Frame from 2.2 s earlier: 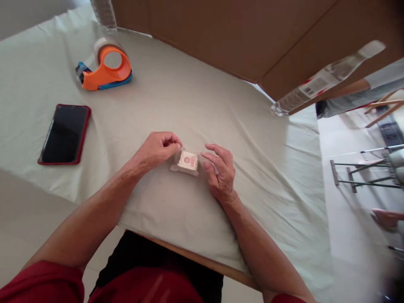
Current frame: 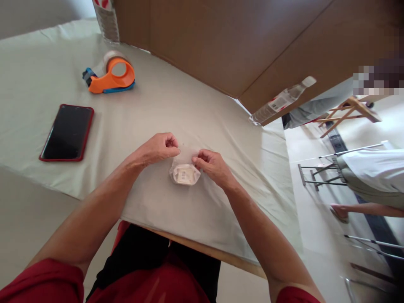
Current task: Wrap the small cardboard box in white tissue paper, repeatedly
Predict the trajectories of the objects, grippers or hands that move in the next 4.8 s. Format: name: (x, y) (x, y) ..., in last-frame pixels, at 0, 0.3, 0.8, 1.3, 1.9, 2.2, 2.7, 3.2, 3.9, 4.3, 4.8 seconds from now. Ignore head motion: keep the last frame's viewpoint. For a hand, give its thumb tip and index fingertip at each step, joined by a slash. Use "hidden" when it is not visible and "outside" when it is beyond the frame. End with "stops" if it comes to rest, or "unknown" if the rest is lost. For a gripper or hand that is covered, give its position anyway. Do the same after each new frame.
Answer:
small cream cardboard box with red logo: (186, 174) (185, 176) (187, 183) (189, 183) (187, 175) (186, 175) (187, 164) (187, 164) (186, 164) (231, 170) (236, 174)
white translucent tissue wrapping sheet: (186, 166) (186, 167) (188, 168) (188, 170) (193, 159) (193, 160) (191, 150) (185, 149) (185, 162) stops
left hand: (178, 151)/(175, 150) (180, 152)/(176, 152) (184, 149)/(178, 150) (187, 151)/(184, 153) (183, 141)/(174, 141) (183, 156)/(178, 150) (170, 142)/(169, 132) (166, 137)/(166, 125) (172, 161)/(181, 150) (173, 162)/(181, 152) (176, 157)/(179, 150)
right hand: (191, 158)/(195, 160) (195, 153)/(197, 162) (199, 145)/(198, 151) (188, 157)/(193, 153) (208, 144)/(205, 148) (200, 147)/(194, 147) (211, 144)/(208, 146) (203, 160)/(204, 150) (189, 174)/(190, 155) (229, 171)/(236, 161) (178, 173)/(182, 155)

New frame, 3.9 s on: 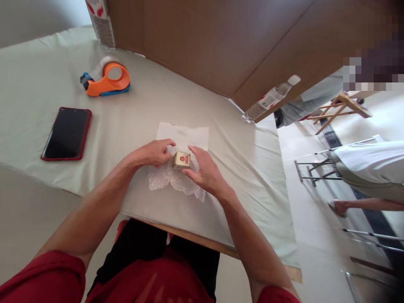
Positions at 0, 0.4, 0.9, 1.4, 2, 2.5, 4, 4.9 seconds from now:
small cream cardboard box with red logo: (182, 160) (225, 165) (229, 169) (229, 169) (225, 168) (181, 161) (183, 163) (183, 159)
white translucent tissue wrapping sheet: (180, 158) (181, 159) (180, 158) (179, 158) (179, 159) (179, 159) (182, 152) (185, 146)
left hand: (168, 158)/(176, 148) (169, 159)/(177, 149) (172, 154)/(175, 148) (173, 177)/(183, 150) (172, 182)/(182, 151) (171, 165)/(182, 145) (180, 157)/(182, 154) (181, 156)/(173, 160)
right hand: (184, 169)/(185, 152) (223, 167)/(230, 157) (174, 170)/(178, 153) (178, 168)/(184, 151) (221, 170)/(226, 158) (179, 169)/(178, 151) (186, 179)/(184, 181) (187, 158)/(188, 162)

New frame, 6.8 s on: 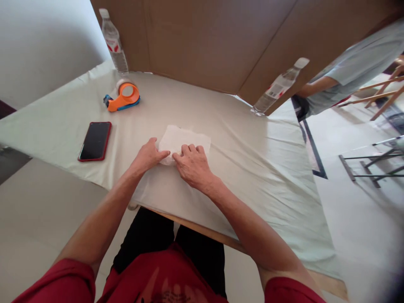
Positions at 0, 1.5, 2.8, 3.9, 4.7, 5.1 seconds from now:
white translucent tissue wrapping sheet: (184, 143) (196, 150) (199, 150) (191, 147) stops
left hand: (168, 153)/(157, 141) (180, 157)/(189, 155) (188, 162)/(190, 163) (185, 163)/(190, 150) (188, 159)/(186, 161) (189, 160)/(193, 159)
right hand: (179, 160)/(177, 160) (213, 165)/(214, 157) (199, 157)/(209, 141) (189, 167)/(192, 143) (196, 148)/(199, 146) (188, 143)/(194, 143)

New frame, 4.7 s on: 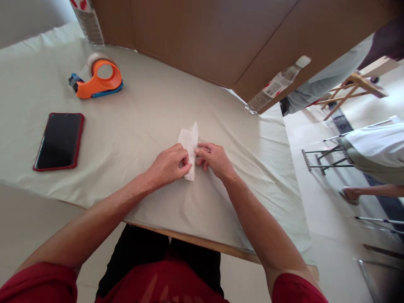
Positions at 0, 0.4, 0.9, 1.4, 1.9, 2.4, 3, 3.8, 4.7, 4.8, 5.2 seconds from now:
small cream cardboard box with red logo: hidden hidden (181, 154) (184, 168) (182, 167) (181, 163) (181, 166) stops
white translucent tissue wrapping sheet: (189, 150) (188, 149) (187, 154) (186, 168) (184, 168) (181, 160) (181, 162) (182, 162) (182, 166) stops
left hand: (186, 164)/(184, 166) (187, 164)/(190, 162) (187, 162)/(181, 139) (184, 166)/(176, 162) (173, 175)/(184, 159) (186, 165)/(186, 153) (186, 166)/(181, 141) (186, 165)/(182, 141) (187, 166)/(188, 160) stops
right hand: (194, 150)/(196, 145) (186, 144)/(191, 143) (191, 152)/(194, 151) (189, 170)/(187, 167) (187, 173)/(184, 165) (189, 148)/(187, 152) (188, 157)/(183, 155) (188, 155)/(189, 143) (188, 159)/(188, 148) (189, 158)/(188, 149) (190, 155)/(185, 156)

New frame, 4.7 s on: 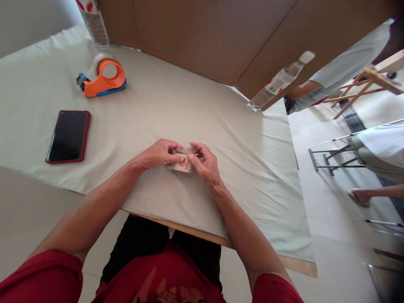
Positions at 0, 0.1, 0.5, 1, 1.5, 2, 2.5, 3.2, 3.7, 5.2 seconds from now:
small cream cardboard box with red logo: (182, 162) (182, 162) (182, 163) (181, 163) (180, 159) (182, 159) (183, 158) (183, 158) (183, 158) (188, 154)
white translucent tissue wrapping sheet: (182, 161) (181, 161) (181, 162) (179, 164) (178, 160) (180, 159) (181, 159) (181, 159) (181, 159) (187, 154)
left hand: (186, 160)/(188, 155) (186, 160)/(187, 155) (186, 160)/(188, 156) (185, 157)/(185, 158) (180, 153)/(183, 154) (178, 153)/(183, 152) (174, 147)/(179, 142) (175, 147)/(175, 144) (174, 152)/(179, 148) (170, 154)/(171, 143)
right hand: (188, 154)/(188, 144) (188, 154)/(188, 145) (189, 150)/(185, 151) (187, 156)/(181, 155) (184, 160)/(181, 155) (186, 160)/(189, 145) (206, 153)/(204, 145) (204, 147)/(204, 140) (181, 170)/(190, 137) (184, 160)/(200, 136)

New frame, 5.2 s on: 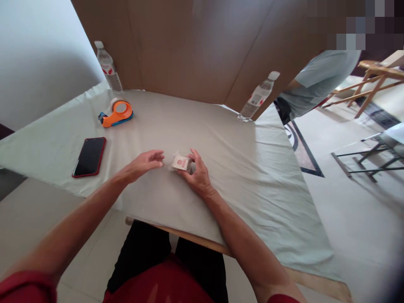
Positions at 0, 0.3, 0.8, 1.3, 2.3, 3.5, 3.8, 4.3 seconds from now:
small cream cardboard box with red logo: (181, 163) (184, 163) (182, 163) (180, 163) (180, 175) (179, 173) stops
left hand: (163, 163)/(166, 155) (180, 162)/(185, 152) (180, 161)/(184, 156) (181, 162)/(183, 155) (177, 159)/(182, 157) (175, 151)/(178, 153) stops
right hand: (177, 169)/(189, 147) (180, 169)/(191, 148) (188, 160)/(186, 159) (188, 156)/(188, 160) (193, 154)/(197, 146) (185, 152)/(184, 158) (174, 155)/(183, 157) (185, 153)/(182, 155)

